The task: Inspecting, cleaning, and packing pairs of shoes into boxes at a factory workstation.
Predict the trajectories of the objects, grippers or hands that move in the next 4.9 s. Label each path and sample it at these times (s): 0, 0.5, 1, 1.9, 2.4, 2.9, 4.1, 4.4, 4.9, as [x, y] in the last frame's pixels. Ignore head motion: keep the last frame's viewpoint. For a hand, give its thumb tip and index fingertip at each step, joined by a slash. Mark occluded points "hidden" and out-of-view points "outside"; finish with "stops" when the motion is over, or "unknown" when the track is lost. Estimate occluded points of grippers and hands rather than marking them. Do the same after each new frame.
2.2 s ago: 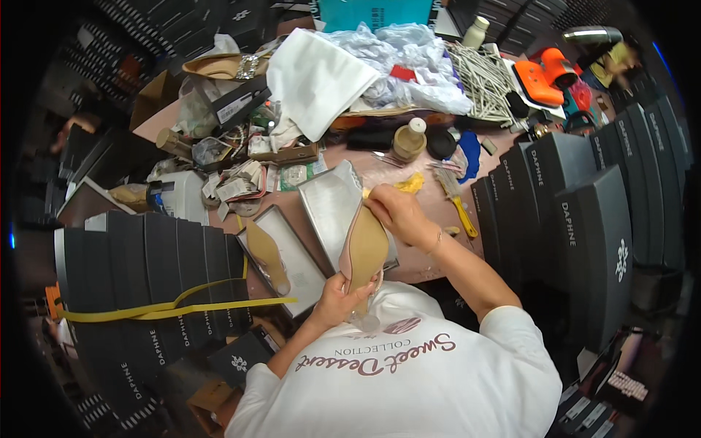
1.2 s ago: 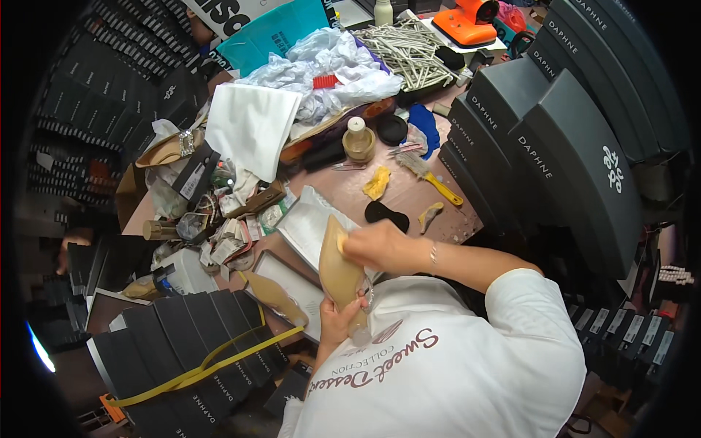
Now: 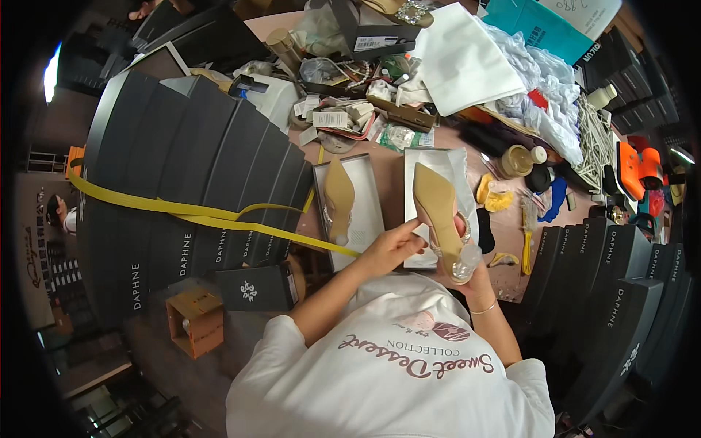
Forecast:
pink pointed shoe with clear heel: [440, 214] [419, 208] [438, 214] [473, 245] [531, 244] [543, 250] stops
pink pointed shoe with clear heel: [338, 198] [361, 197] [371, 199] [432, 236] [367, 202] [361, 202] stops
white toe insert: hidden hidden hidden hidden hidden hidden [502, 209] [487, 183] [504, 109]
translucent striped tissue paper: [455, 186] [455, 186] [455, 186] [455, 186] [455, 186] [455, 186] [389, 188] [376, 189] [378, 193]
left hand: [415, 236]/[417, 219] [357, 221]/[341, 201] [371, 233]/[373, 218] [418, 275]/[424, 258] [368, 228]/[368, 216] [404, 243]/[406, 233] [384, 230]/[384, 222] [399, 213]/[391, 196] [404, 220]/[398, 204]
right hand: [461, 244]/[449, 221] [426, 243]/[432, 222] [433, 253]/[427, 243] [456, 283]/[443, 267] [510, 273]/[513, 263] [459, 200]/[463, 191] [504, 222]/[503, 213] [495, 192]/[495, 183] [461, 190]/[469, 171]

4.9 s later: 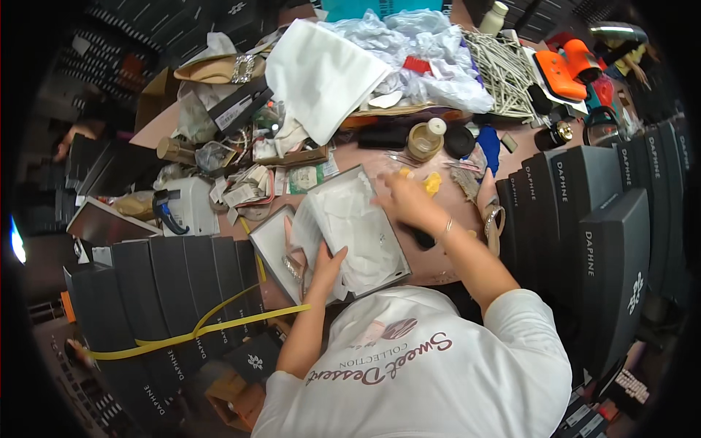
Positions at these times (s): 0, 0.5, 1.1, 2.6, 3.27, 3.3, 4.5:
pink pointed shoe with clear heel: [490, 208] [490, 208] [490, 208] [490, 208] [495, 204] [489, 204] [456, 337]
white fabric shoe bag: hidden [309, 247] [309, 247] [309, 247] [351, 318] [353, 319] [437, 302]
white fabric shoe bag: [356, 232] [414, 206] [468, 195] stops
translucent striped tissue paper: [310, 235] [372, 211] [417, 200] [393, 213] [395, 219] stops
left hand: [345, 248]/[336, 234] [344, 245]/[338, 231] [342, 242]/[337, 229] [410, 233]/[390, 206] [328, 337]/[325, 334] [331, 336]/[330, 332] [437, 316]/[439, 309]
right hand: [377, 202]/[379, 179] [426, 214]/[421, 193] [444, 216]/[444, 182] [427, 254]/[424, 248] [483, 222]/[503, 202] [484, 226]/[504, 205] [475, 333]/[450, 328]

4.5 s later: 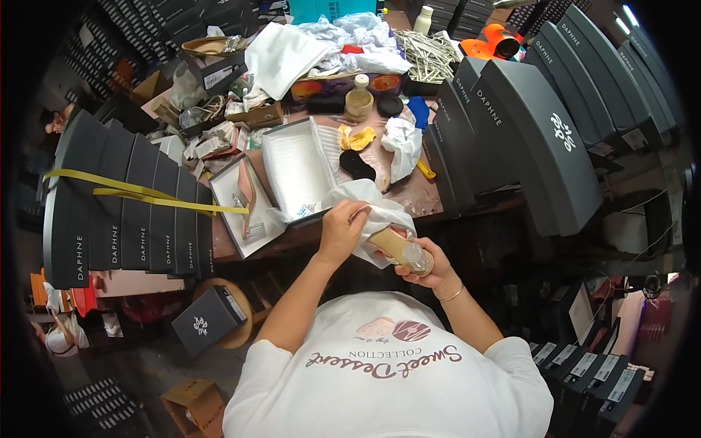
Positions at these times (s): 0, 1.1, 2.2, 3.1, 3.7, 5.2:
pink pointed shoe with clear heel: [394, 245] hidden hidden hidden hidden [355, 170]
white fabric shoe bag: [370, 214] [407, 222] [414, 155] stops
white fabric shoe bag: [402, 146] [402, 146] [347, 171] [260, 197] [240, 278] [299, 153]
left hand: [367, 213]/[367, 206] [407, 260]/[415, 252] [329, 172]/[327, 164] [238, 200]/[237, 192] [218, 310]/[219, 306] [297, 111]/[296, 101]
right hand: [414, 238]/[387, 237] [410, 243]/[398, 238] [364, 193]/[373, 166] [311, 175]/[312, 162] [254, 225]/[256, 223] [415, 215]/[386, 156]

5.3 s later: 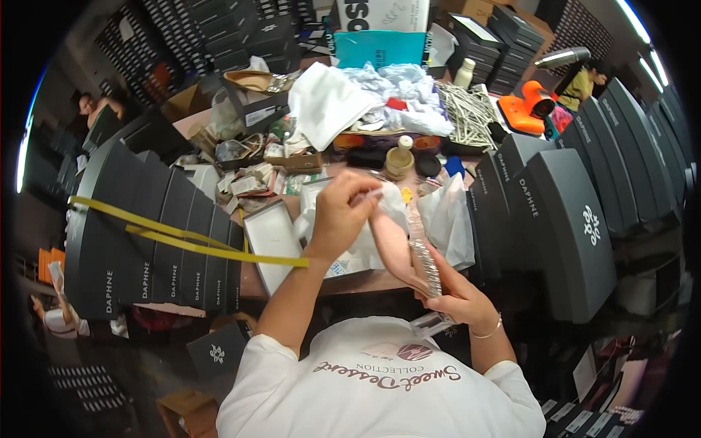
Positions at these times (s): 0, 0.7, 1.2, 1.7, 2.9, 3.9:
white fabric shoe bag: [378, 214] [371, 214] [396, 245] [316, 212] [332, 237] [314, 226]
left hand: [374, 198]/[376, 189] [379, 245]/[386, 230] [413, 320]/[422, 309] [306, 241]/[301, 228] [340, 290]/[341, 283] [336, 274]/[332, 259]
right hand: [429, 305]/[419, 246] [423, 250]/[396, 243] [408, 241]/[395, 228] [334, 298]/[337, 267] [355, 256]/[359, 243] [343, 254]/[347, 244]

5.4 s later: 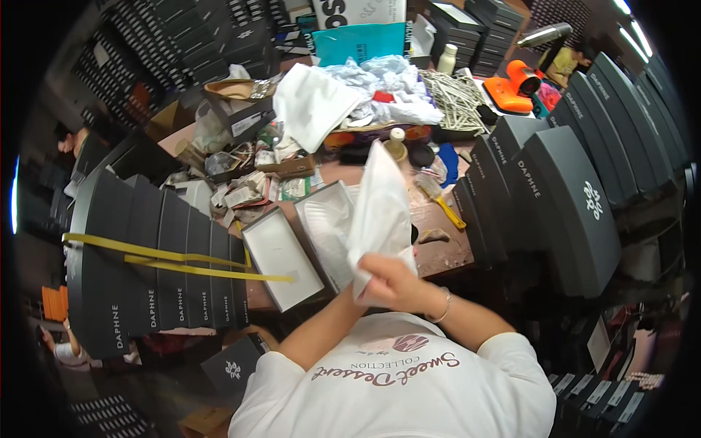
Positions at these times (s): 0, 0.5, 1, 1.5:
white fabric shoe bag: [380, 219] [334, 242] [335, 233] [337, 236]
left hand: [375, 236]/[396, 231] [312, 238]/[288, 219] [364, 249]/[337, 231] [320, 264]/[317, 253]
right hand: [373, 280]/[371, 276] [360, 269]/[361, 239] [399, 261]/[395, 268] [383, 229]/[382, 218]

